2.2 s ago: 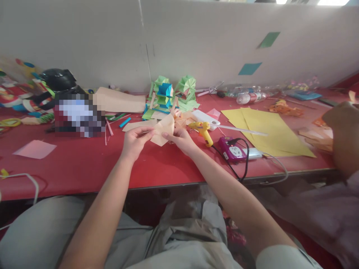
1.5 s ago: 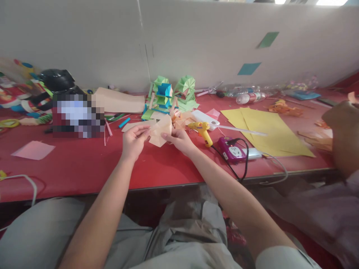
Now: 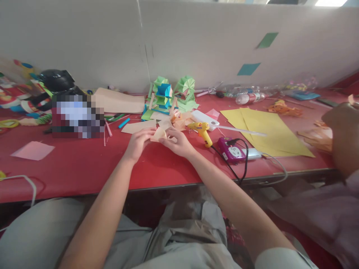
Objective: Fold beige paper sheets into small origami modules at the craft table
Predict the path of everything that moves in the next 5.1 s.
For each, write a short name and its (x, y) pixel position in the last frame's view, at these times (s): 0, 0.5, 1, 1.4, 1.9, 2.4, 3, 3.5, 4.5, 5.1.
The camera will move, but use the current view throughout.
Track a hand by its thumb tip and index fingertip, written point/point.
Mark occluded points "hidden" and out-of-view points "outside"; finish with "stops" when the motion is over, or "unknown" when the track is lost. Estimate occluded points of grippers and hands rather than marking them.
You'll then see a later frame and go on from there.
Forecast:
left hand: (153, 134)/(157, 134) (161, 137)/(158, 128) (162, 137)/(161, 131) (162, 136)/(160, 132) (158, 133)/(156, 128) (155, 133)/(153, 128) (155, 131)/(152, 127) (154, 128)/(151, 127) (159, 135)/(153, 132) (160, 137)/(154, 133)
right hand: (159, 139)/(167, 143) (162, 137)/(163, 139) (161, 136)/(162, 138) (161, 136)/(162, 138) (161, 137)/(158, 137) (158, 138)/(156, 137) (157, 140)/(154, 137) (164, 129)/(164, 126) (162, 133)/(164, 133) (159, 138)/(164, 121)

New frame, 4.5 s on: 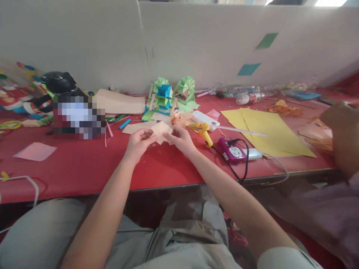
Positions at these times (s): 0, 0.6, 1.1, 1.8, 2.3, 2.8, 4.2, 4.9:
beige folded origami paper: (160, 132) (158, 132) (161, 139) (160, 143) (156, 138) stops
left hand: (160, 135)/(154, 133) (161, 137)/(154, 134) (160, 134)/(160, 134) (157, 135)/(157, 135) (154, 130)/(152, 131) stops
right hand: (163, 133)/(165, 134) (160, 139)/(165, 122) (163, 135)/(164, 136) (160, 140)/(165, 146) (162, 143)/(160, 136) (164, 131)/(169, 139) (162, 134)/(162, 138) (164, 131)/(167, 139)

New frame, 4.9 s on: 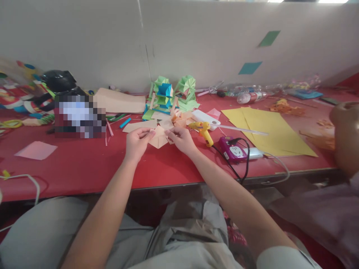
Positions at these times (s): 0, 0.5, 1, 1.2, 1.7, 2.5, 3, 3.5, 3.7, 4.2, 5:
left hand: (156, 130)/(153, 129) (155, 129)/(153, 131) (147, 131)/(148, 136) (146, 130)/(146, 135) (149, 127)/(148, 130) (152, 130)/(149, 130) (151, 129)/(149, 129) (148, 127)/(147, 127) (151, 127)/(152, 129) (156, 132)/(153, 129) (155, 129)/(152, 129)
right hand: (164, 130)/(167, 138) (169, 126)/(173, 135) (166, 129)/(169, 136) (165, 132)/(168, 138) (163, 134)/(167, 140) (161, 137)/(166, 143) (160, 139)/(164, 145) (161, 138)/(166, 143) (163, 136)/(168, 142) (163, 131)/(167, 139) (161, 134)/(169, 141)

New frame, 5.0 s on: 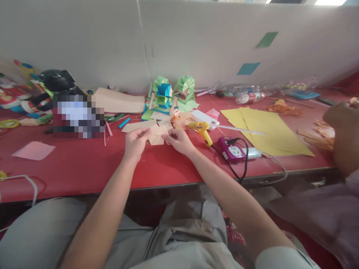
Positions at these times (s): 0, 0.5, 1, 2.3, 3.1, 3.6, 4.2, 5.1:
beige folded origami paper: (157, 135) (160, 134) (157, 135) (163, 136) (167, 141) (166, 145) (165, 148) (165, 151)
left hand: (154, 129)/(151, 129) (157, 132)/(150, 126) (157, 133)/(154, 134) (164, 139)/(158, 134) (165, 142)/(164, 132) (161, 140)/(161, 137) (161, 142)/(160, 142) (161, 146)/(163, 146)
right hand: (160, 134)/(168, 141) (162, 135)/(170, 141) (162, 134)/(166, 140) (167, 130)/(167, 129) (170, 137)/(168, 133) (169, 139)/(166, 135) (172, 139)/(167, 130) (170, 145)/(168, 147)

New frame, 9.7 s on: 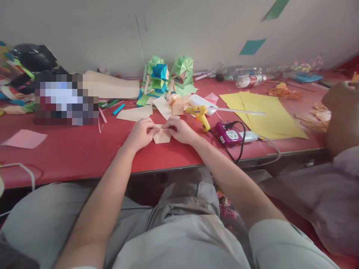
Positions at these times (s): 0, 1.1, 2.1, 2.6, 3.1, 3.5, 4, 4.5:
beige folded origami paper: (162, 135) (160, 129) (161, 123) (160, 133) stops
left hand: (159, 128)/(157, 133) (162, 126)/(155, 113) (161, 127)/(161, 125) (162, 136)/(163, 137) (161, 131)/(160, 136) (158, 133)/(156, 134) (159, 132)/(154, 132) (162, 132)/(162, 134)
right hand: (164, 129)/(165, 132) (163, 126)/(164, 128) (165, 125)/(165, 120) (166, 139)/(164, 136) (163, 134)/(169, 136) (165, 134)/(167, 132) (165, 134)/(162, 134) (164, 135)/(161, 136)

